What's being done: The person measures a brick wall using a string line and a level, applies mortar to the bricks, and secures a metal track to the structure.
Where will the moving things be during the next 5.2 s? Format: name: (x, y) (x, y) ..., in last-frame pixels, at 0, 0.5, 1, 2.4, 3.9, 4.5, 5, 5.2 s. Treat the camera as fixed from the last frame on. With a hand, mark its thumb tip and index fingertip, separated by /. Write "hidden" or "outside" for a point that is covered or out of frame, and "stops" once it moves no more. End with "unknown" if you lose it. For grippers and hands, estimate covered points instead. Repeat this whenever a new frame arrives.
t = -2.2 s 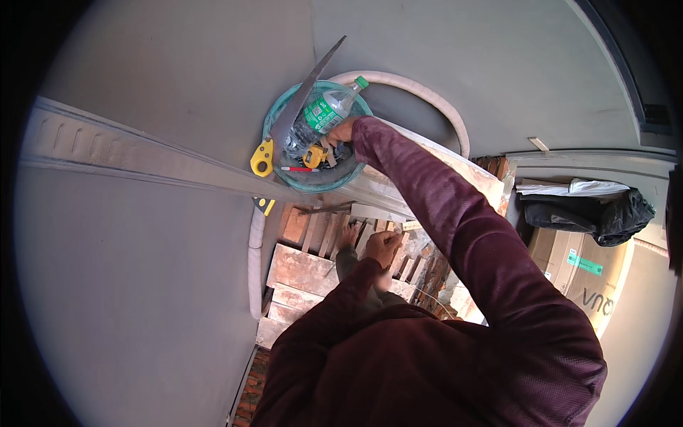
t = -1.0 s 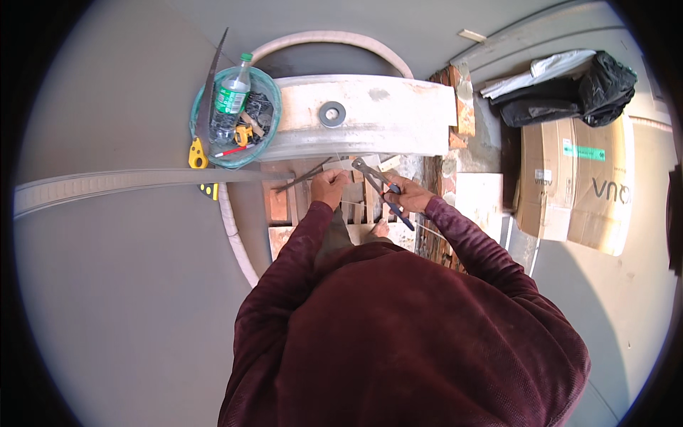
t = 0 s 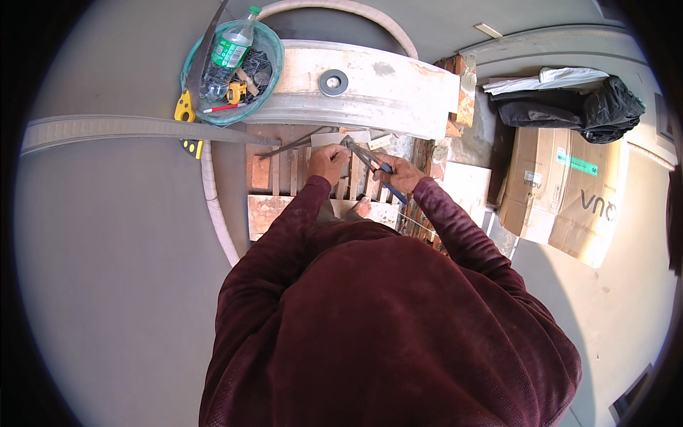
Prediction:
blue-handled pincers: (372, 167) (373, 171) (379, 159) hidden (334, 73) stops
gray spool of wire: (333, 82) (333, 82) (333, 82) (246, 75) (253, 87) stops
white string line: (412, 221) (411, 217) (404, 212) (344, 208) (346, 120) (393, 103) (563, 230) (541, 288)
left hand: (346, 152)/(347, 154) (348, 153)/(349, 154) (333, 158)/(333, 161) (309, 181)/(312, 184) (232, 89)/(224, 90) (280, 66)/(289, 66) (447, 195)/(451, 191) (467, 170)/(479, 164)
right hand: (378, 177)/(366, 156) (371, 175)/(370, 171) (375, 160)/(377, 173) (257, 71)/(271, 46) (347, 111)/(345, 117) (403, 110)/(396, 117) (562, 242)/(550, 240) (544, 298)/(534, 293)

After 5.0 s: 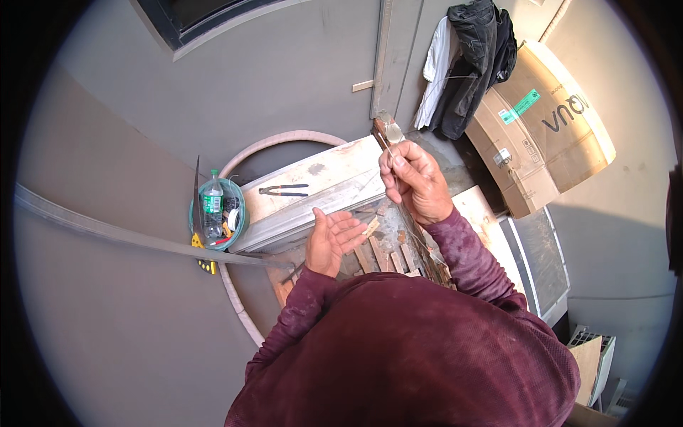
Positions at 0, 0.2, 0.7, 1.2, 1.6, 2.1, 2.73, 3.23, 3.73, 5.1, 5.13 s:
white string line: (386, 147) (438, 203) (433, 224) (426, 202) (406, 213) (398, 213) (377, 192) (374, 176) (371, 184) (373, 189) (379, 188)
thin piece of tie wire: hidden hidden (388, 175) (328, 174) (351, 171) (378, 168) (297, 101) (315, 141) (306, 155) (322, 125) (325, 123)
left hand: (323, 206)/(341, 204) (322, 183)/(341, 175) (320, 146)/(322, 138) (264, 139)/(274, 142) (315, 137)/(342, 132) (342, 136)/(370, 147) (297, 108)/(338, 100) (357, 158)/(369, 160) (358, 178)/(366, 173) (366, 174)/(364, 168) (370, 170)/(368, 163)
right hand: (398, 155)/(392, 164) (453, 207)/(446, 215) (456, 226)/(449, 228) (434, 212)/(427, 218) (424, 217)/(422, 230) (414, 218)/(411, 230) (388, 194)/(385, 207) (381, 184)/(386, 190) (381, 186)/(390, 192) (383, 182)/(384, 189) (388, 179)/(389, 185)

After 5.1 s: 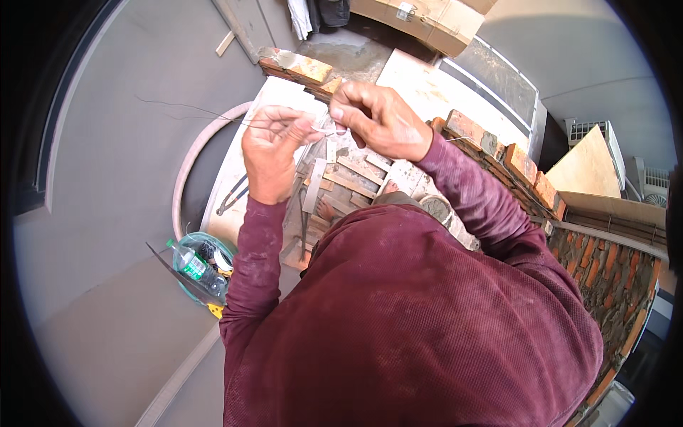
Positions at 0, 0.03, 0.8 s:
white string line: (331, 132) (336, 126) (336, 68)
thin piece of tie wire: (219, 115) (221, 110) (178, 35)
left hand: (309, 123)/(301, 118) (311, 115)/(302, 109) (223, 41)/(219, 39)
right hand: (338, 118)/(342, 123) (340, 109)/(344, 115) (439, 106)/(432, 103)

